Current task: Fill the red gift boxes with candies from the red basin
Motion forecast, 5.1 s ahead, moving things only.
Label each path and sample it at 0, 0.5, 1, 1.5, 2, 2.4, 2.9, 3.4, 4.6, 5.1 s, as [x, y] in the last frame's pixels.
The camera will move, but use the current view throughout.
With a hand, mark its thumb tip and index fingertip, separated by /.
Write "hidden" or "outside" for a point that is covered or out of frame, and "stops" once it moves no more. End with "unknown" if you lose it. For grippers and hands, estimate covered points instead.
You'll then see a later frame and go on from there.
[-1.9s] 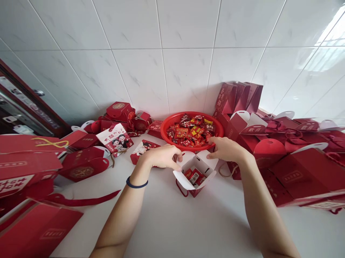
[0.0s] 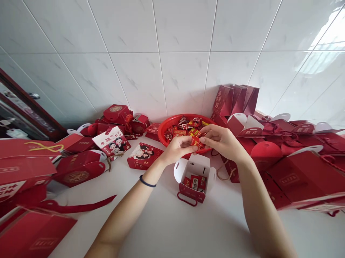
small red gift box with cord handles: [194, 181] [194, 181] [193, 182] [194, 184] [194, 184] [193, 185] [195, 181] [199, 182] [202, 188] [221, 197]
orange-red wrapped candy: [196, 142] [200, 173] hidden hidden hidden hidden hidden hidden hidden hidden
left hand: [201, 147]/[197, 148] [191, 166]/[195, 159] [182, 167]/[181, 162] [188, 179]/[188, 163] [189, 179]/[190, 169] [188, 179]/[191, 169] [192, 177]/[199, 160] [201, 180]/[204, 170] [197, 184]/[195, 162] [214, 194]/[213, 180]
right hand: [199, 139]/[199, 137] [201, 167]/[200, 171] [209, 163]/[209, 161] [204, 173]/[207, 179] [203, 170]/[200, 170] [218, 180]/[208, 163] [202, 176]/[201, 165] [201, 174]/[202, 165] [245, 203]/[240, 192] [246, 178]/[237, 175]

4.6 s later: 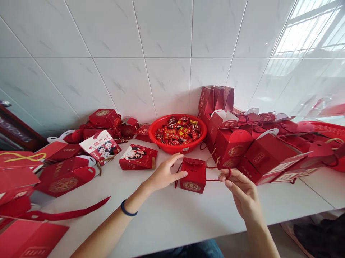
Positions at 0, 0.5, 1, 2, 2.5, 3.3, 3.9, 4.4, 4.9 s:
small red gift box with cord handles: [192, 175] [208, 180] [209, 180] [240, 179] [236, 173] [240, 176] [243, 176] [240, 174] [240, 174]
left hand: [187, 173]/[185, 156] [202, 178]/[202, 169] [204, 180]/[196, 166] [236, 171]/[237, 154] [236, 197]/[227, 192] [235, 178]/[231, 176] [232, 167]/[234, 167] [211, 187]/[221, 183] [149, 156]/[152, 153]
right hand: [226, 180]/[222, 173] [226, 161]/[220, 161] [231, 163]/[227, 161] [248, 161]/[251, 157] [247, 157]/[249, 155] [247, 178]/[253, 173] [267, 180]/[267, 185] [265, 188]/[268, 189] [236, 184]/[236, 184]

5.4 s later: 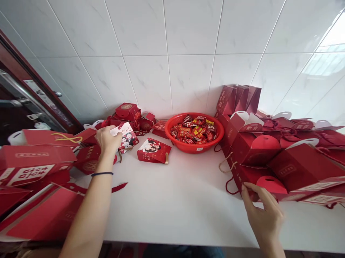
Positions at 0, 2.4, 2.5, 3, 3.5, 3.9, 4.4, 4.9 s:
red floral gift box with white flap: [160, 129] hidden [154, 115] [203, 156] [200, 167] [189, 172] stops
right hand: [244, 184]/[243, 185] [214, 186]/[213, 189] [213, 187]/[213, 189] [213, 163]/[217, 145] [209, 152]/[213, 167] [192, 144]/[202, 156] [203, 120]/[203, 124] [201, 119]/[202, 121]

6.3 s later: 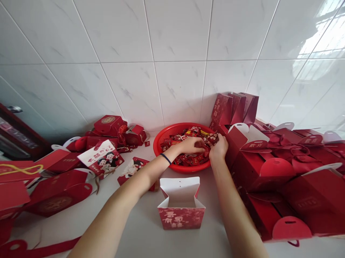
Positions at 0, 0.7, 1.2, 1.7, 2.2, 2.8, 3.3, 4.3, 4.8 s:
left hand: [204, 150]/[205, 146] [186, 136]/[189, 132] [198, 164]/[197, 160] unknown
right hand: [218, 130]/[217, 135] [218, 131]/[215, 132] [218, 133]/[215, 132] [217, 132]/[215, 133] [215, 134]/[214, 132] [210, 131]/[206, 132] [208, 131]/[206, 133] [206, 131]/[205, 132] [209, 130]/[207, 134]

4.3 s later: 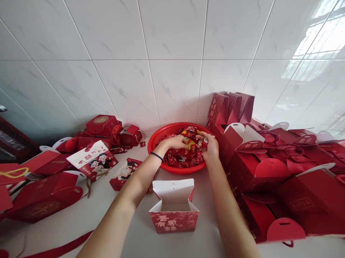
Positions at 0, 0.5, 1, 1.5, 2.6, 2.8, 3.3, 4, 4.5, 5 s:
left hand: [190, 152]/[185, 151] [193, 136]/[185, 141] [186, 139]/[189, 135] [199, 143]/[201, 128] [180, 168]/[179, 165] [178, 169]/[179, 166] [185, 167]/[185, 163] [188, 144]/[190, 138] [189, 142]/[186, 137] [185, 138]/[185, 137]
right hand: [202, 131]/[202, 132] [206, 131]/[203, 134] [198, 136]/[201, 137] [192, 134]/[196, 136] [205, 132]/[206, 134] [205, 132]/[206, 134] [204, 133]/[206, 135] [203, 133]/[204, 134] [203, 133]/[203, 133] [201, 135]/[202, 134]

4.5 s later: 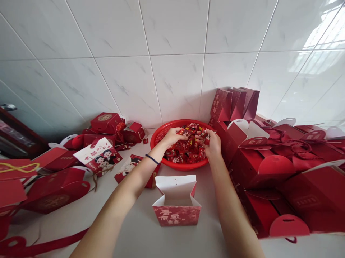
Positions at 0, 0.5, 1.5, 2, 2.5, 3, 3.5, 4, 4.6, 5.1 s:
handful of red wrapped candies: [205, 138] [203, 139] [204, 137] [204, 137] [201, 139] [198, 140] [198, 139] [197, 140] [196, 140] [200, 139]
left hand: [191, 139]/[188, 134] [187, 135]/[187, 134] [174, 163]/[175, 162] [184, 144]/[184, 144] [182, 140]/[181, 139] [185, 141]/[183, 138] [183, 140]/[183, 137] [184, 140]/[186, 136] [184, 138]/[183, 132] [174, 157]/[178, 155]
right hand: [205, 129]/[205, 130] [203, 131]/[204, 131] [199, 131]/[201, 131] [200, 132]/[201, 131] [194, 133]/[197, 133] [191, 135]/[194, 135] [190, 136]/[195, 136] [188, 138]/[191, 136] [186, 139]/[190, 136] [191, 135]/[195, 132]

